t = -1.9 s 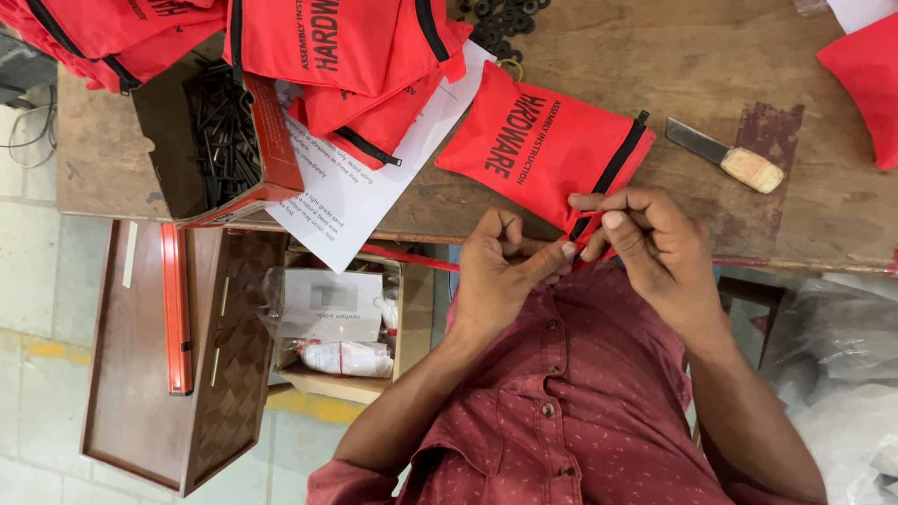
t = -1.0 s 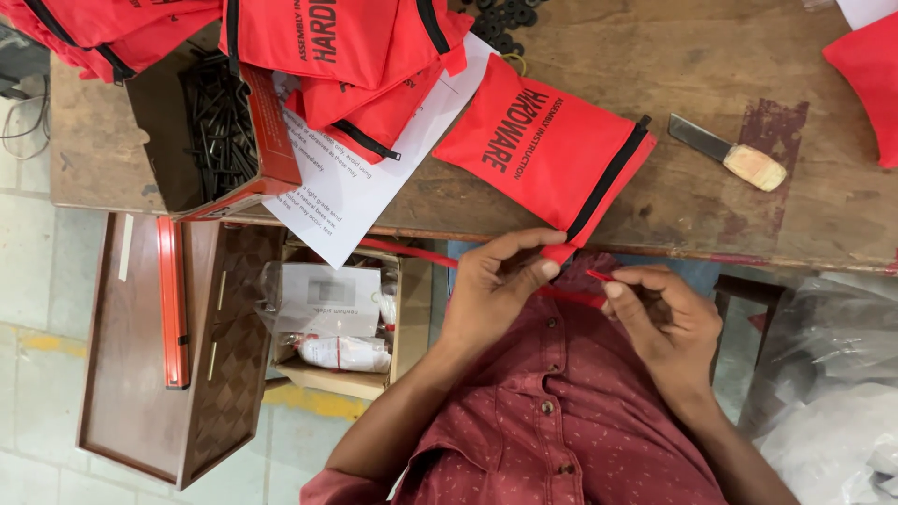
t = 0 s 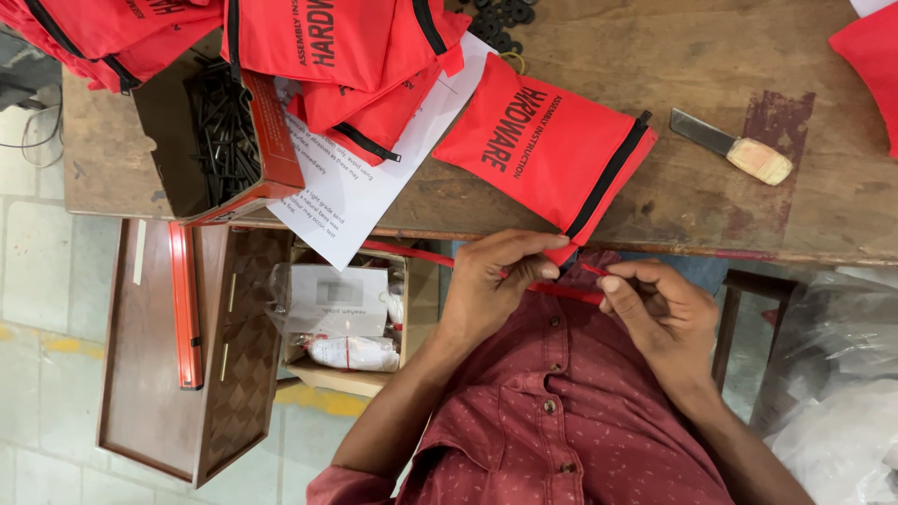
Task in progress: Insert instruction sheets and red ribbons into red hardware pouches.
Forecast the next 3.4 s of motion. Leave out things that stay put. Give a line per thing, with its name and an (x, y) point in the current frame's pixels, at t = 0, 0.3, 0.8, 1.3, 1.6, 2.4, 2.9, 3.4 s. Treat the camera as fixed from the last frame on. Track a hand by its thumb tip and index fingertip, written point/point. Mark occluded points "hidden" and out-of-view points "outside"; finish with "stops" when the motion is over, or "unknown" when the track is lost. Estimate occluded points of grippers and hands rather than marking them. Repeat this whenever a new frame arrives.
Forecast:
red hardware pouch: (544, 147) (543, 147) (544, 147) (541, 149) (540, 149) (536, 147) (532, 147) (515, 166)
long red ribbon: (564, 292) (564, 292) (564, 292) (562, 294) (561, 294) (430, 263) (416, 274) (399, 273)
left hand: (552, 262)/(561, 238) (551, 262)/(561, 240) (552, 258)/(562, 238) (554, 259)/(558, 239) (552, 260)/(558, 239) (550, 261)/(553, 235) (536, 261)/(538, 231) (502, 277)/(515, 266)
right hand: (612, 287)/(611, 273) (610, 288)/(609, 274) (608, 288)/(606, 275) (604, 288)/(602, 273) (602, 287)/(600, 272) (570, 275)/(575, 251) (558, 269)/(595, 226) (538, 282)/(527, 254)

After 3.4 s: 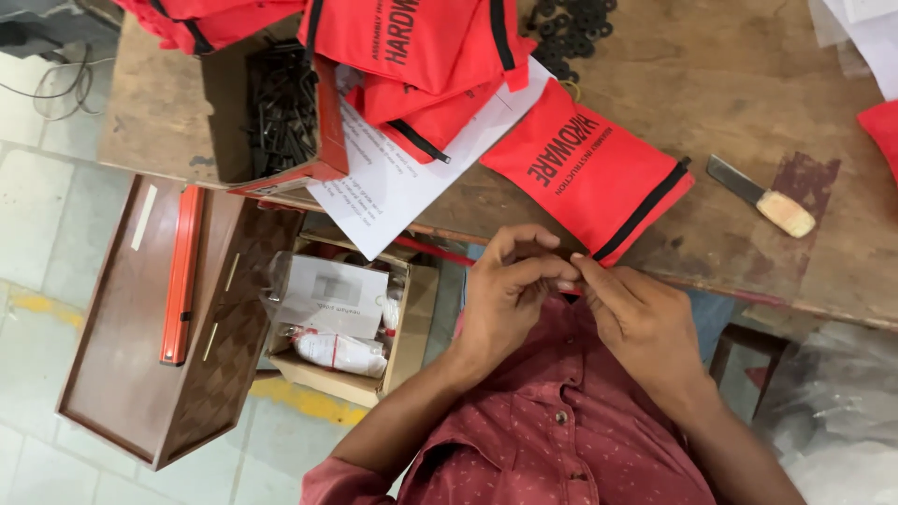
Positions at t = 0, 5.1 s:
red hardware pouch: (586, 171) (528, 223)
left hand: (553, 276)/(570, 267) (575, 280)/(588, 250)

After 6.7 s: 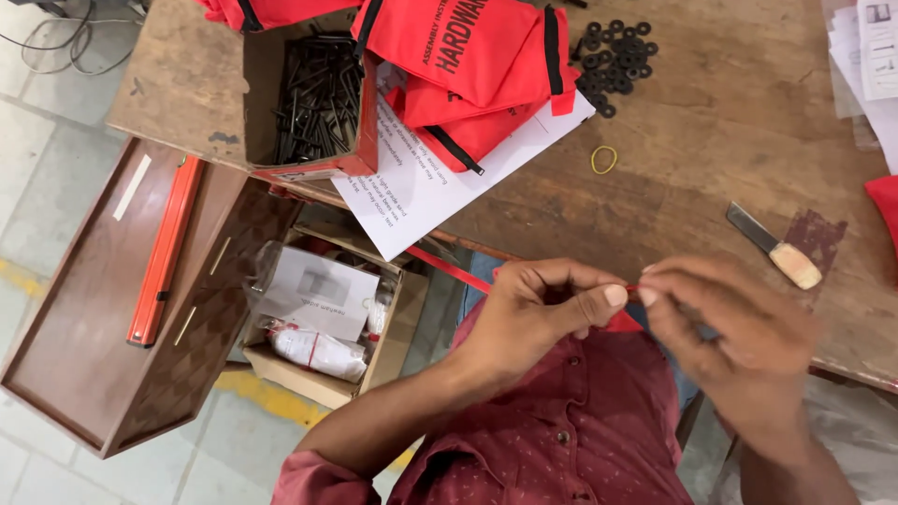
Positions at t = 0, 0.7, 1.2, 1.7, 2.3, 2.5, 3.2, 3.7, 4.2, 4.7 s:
red hardware pouch: (589, 311) (542, 282) (534, 285) (583, 303) (617, 333) (639, 323) (707, 256) (825, 81) (804, 70) (875, 82)
long red ribbon: (463, 276) (460, 294) (464, 280) (479, 271) (470, 288) (475, 288) (506, 283) (702, 239) (682, 228) (653, 222)
left hand: (606, 293)/(618, 287) (617, 320)/(630, 308) (588, 313)/(595, 290) (601, 317)/(615, 296) (606, 298)/(615, 308) (615, 300)/(621, 309) (685, 346)/(697, 350) (677, 251)/(686, 257) (662, 246)/(670, 251) (627, 241)/(639, 236)
right hand: (649, 291)/(658, 270) (660, 317)/(639, 292) (612, 286)/(609, 270) (617, 292)/(603, 286) (636, 316)/(648, 298) (636, 309)/(653, 298) (754, 311)/(747, 260) (860, 128)/(856, 96) (858, 104)/(844, 90) (826, 229)/(866, 197)

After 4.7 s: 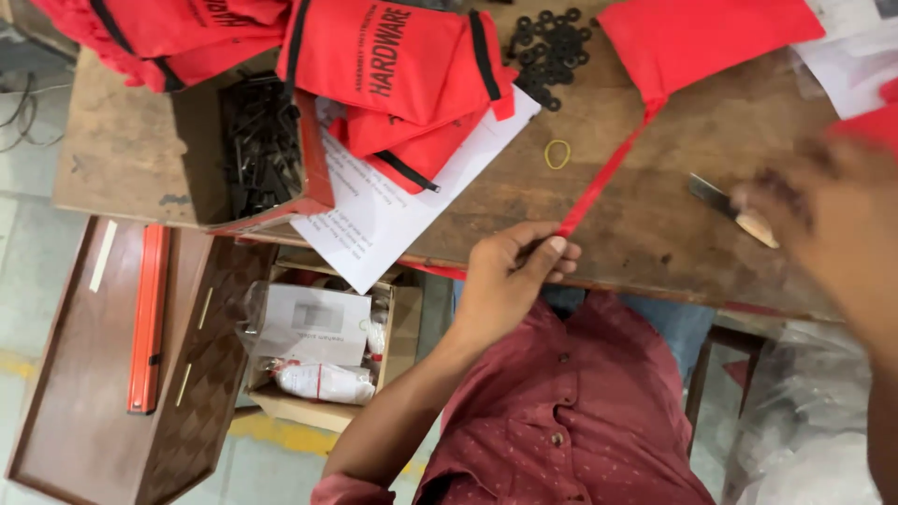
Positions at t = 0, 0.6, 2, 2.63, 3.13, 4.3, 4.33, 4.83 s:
red hardware pouch: (369, 53) (369, 53) (369, 53) (369, 53) (369, 53) (369, 53) (369, 53) (375, 99)
long red ribbon: (575, 217) (573, 310) (634, 343) (683, 308) (607, 339) (531, 347) (534, 353) (396, 379)
knife with pale handle: (735, 212) (742, 228) (666, 343) (711, 329) (826, 225) (733, 202) stops
left hand: (554, 240)/(567, 232) (571, 337)/(571, 313) (602, 352)/(648, 292) (668, 308)/(675, 289) (571, 343)/(614, 234) (523, 370)/(534, 282) (527, 378)/(537, 288) (541, 399)/(545, 315)
right hand: (738, 193)/(768, 155) (737, 257)/(742, 260) (663, 341)/(675, 324) (709, 331)/(719, 329) (829, 255)/(823, 231) (595, 143)/(609, 84) (595, 143)/(609, 84) (423, 66)/(429, 58)

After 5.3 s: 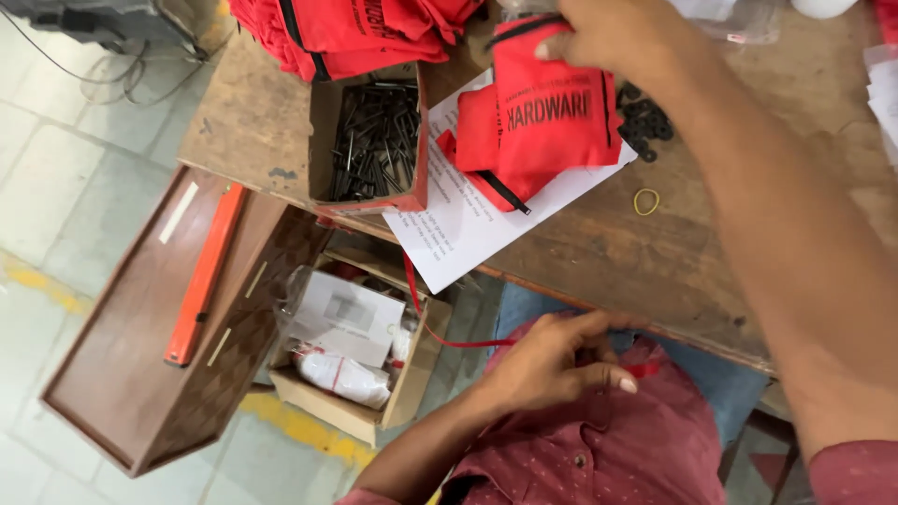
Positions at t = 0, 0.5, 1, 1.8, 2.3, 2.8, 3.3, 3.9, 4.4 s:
red hardware pouch: (550, 95) (682, 205) (680, 195) (673, 203) (656, 212) stops
long red ribbon: (477, 344) (517, 326) (564, 304) (704, 334) (655, 337) (644, 353) (637, 380) (633, 367) (632, 362)
left hand: (633, 391)/(645, 322) (647, 364)/(661, 328) (706, 339)/(693, 273) (644, 319)/(706, 303) (653, 303)/(654, 283) (652, 296)/(607, 273) (644, 295)/(617, 272) (648, 309)/(637, 284) (638, 311)/(641, 288)
right hand: (542, 53)/(545, 18) (738, 220)/(762, 198) (726, 351)/(717, 332) (732, 335)/(717, 324) (710, 300)/(692, 287) (703, 331)/(688, 319) (677, 343)/(664, 338) (663, 328)/(657, 318) (657, 330)/(701, 306)

